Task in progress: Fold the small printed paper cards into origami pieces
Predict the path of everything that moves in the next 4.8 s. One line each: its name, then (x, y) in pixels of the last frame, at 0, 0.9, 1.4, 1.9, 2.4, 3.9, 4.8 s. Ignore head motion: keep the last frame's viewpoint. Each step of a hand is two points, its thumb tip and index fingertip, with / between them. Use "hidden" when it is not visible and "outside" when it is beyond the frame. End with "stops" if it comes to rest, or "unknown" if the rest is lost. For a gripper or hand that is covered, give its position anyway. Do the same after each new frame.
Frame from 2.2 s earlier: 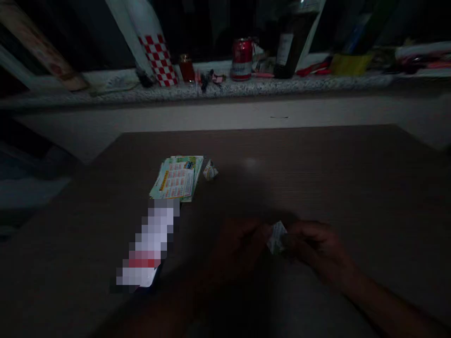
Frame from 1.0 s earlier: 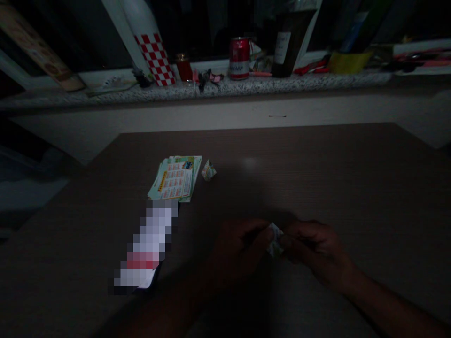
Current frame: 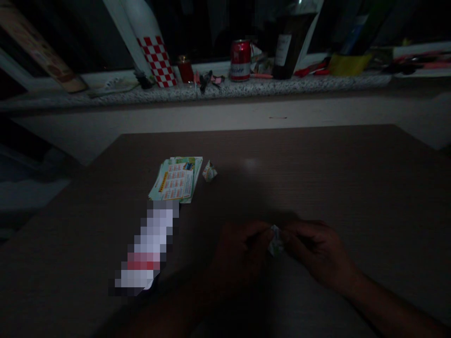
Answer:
folded printed paper origami piece: (276, 240) (273, 237) (271, 234) (271, 231) (274, 230) (272, 233) (277, 226)
left hand: (273, 232)/(278, 244) (269, 221)/(265, 238) (264, 219)/(259, 242) (263, 213)/(262, 238) (270, 235)/(269, 221) (269, 224)/(271, 231) (278, 236)/(269, 249)
right hand: (280, 233)/(285, 252) (282, 236)/(278, 249) (282, 233)/(282, 250) (283, 232)/(282, 248) (287, 224)/(288, 246) (280, 233)/(280, 243) (282, 227)/(282, 234)

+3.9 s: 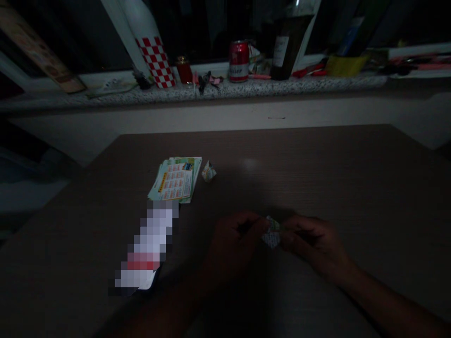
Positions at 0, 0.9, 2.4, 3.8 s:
folded printed paper origami piece: (271, 232) (276, 225) (279, 233) (286, 238)
left hand: (268, 223)/(270, 230) (277, 235)/(268, 248) (260, 224)/(258, 232) (286, 241)/(290, 235)
right hand: (279, 232)/(279, 242) (281, 226)/(281, 233) (287, 218)/(284, 230) (293, 220)/(289, 225)

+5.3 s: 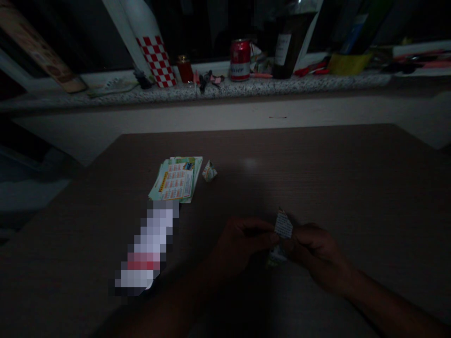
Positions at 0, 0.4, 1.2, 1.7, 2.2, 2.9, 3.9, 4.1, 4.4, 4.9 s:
folded printed paper origami piece: (280, 237) (280, 238) (273, 235) (280, 227) (280, 233) (271, 237) (272, 234) (270, 228) stops
left hand: (282, 239)/(283, 236) (283, 241)/(281, 240) (276, 233)/(275, 235) (271, 231)/(270, 220) (273, 240)/(274, 233) (269, 240)/(263, 243) (268, 232)/(270, 233) (263, 228)/(266, 227) (262, 228)/(262, 231) (261, 227)/(261, 233)
right hand: (282, 243)/(296, 265) (285, 237)/(302, 263) (287, 230)/(284, 228) (288, 233)/(281, 227) (282, 236)/(281, 235) (276, 239)/(268, 235) (282, 235)/(269, 228) (284, 229)/(270, 226) (284, 233)/(273, 230) (284, 232)/(275, 231)

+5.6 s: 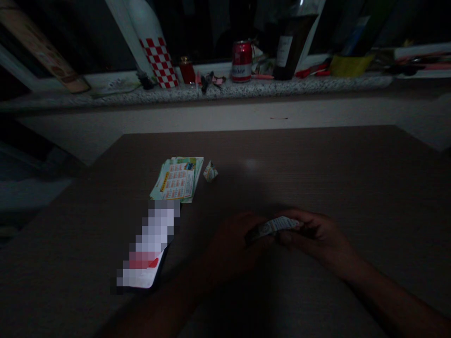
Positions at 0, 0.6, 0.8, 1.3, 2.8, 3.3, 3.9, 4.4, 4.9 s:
folded printed paper origami piece: (278, 225) (279, 224) (279, 225) (274, 225) (272, 233) (264, 228) (264, 227) (253, 225) (228, 181)
left hand: (273, 240)/(274, 229) (273, 239)/(274, 241) (274, 241)/(277, 240) (271, 236)/(272, 240) (273, 238)/(268, 239) (267, 226)/(267, 225) (267, 228)/(268, 228) (256, 220)/(257, 226) (225, 193)/(219, 185)
right hand: (280, 237)/(274, 226) (279, 231)/(269, 220) (276, 232)/(268, 226) (275, 234)/(264, 223) (277, 235)/(282, 227) (275, 237)/(266, 222) (269, 235)/(259, 221) (257, 232)/(250, 224) (229, 191)/(222, 185)

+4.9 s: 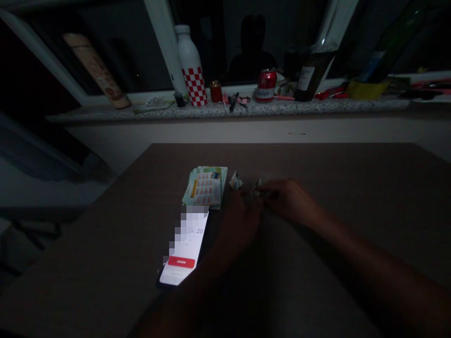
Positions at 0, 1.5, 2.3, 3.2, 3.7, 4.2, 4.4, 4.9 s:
folded printed paper origami piece: (258, 189) (245, 182) (250, 180) stops
green printed calendar card: (205, 191) (207, 191) (301, 241) (305, 243) (307, 242) (309, 241) (310, 241) (286, 228)
left hand: (260, 200)/(250, 193) (207, 188)/(206, 192) (309, 216)/(302, 223) (298, 233)/(279, 235) (298, 233)/(279, 236) (298, 229)/(280, 235) (297, 228)/(280, 235) (264, 213)/(255, 225)
right hand: (261, 198)/(253, 193) (250, 179)/(247, 178) (312, 232)/(292, 212) (309, 232)/(300, 206) (313, 229)/(304, 204) (315, 225)/(306, 205) (315, 226)/(306, 205) (341, 208)/(336, 200)

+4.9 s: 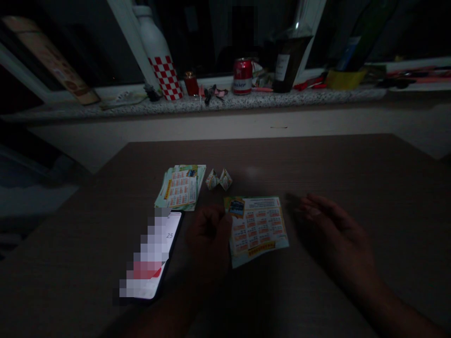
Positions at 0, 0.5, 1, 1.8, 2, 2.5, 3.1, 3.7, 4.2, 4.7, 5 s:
green printed calendar card: (256, 230) (276, 255) (285, 246) (281, 247) stops
left hand: (228, 217)/(217, 231) (274, 262)/(262, 279) (264, 238)/(255, 230) (268, 233)/(256, 231) stops
right hand: (311, 207)/(309, 198) (293, 254)/(271, 210) (285, 236)/(286, 204) (277, 234)/(280, 208) stops

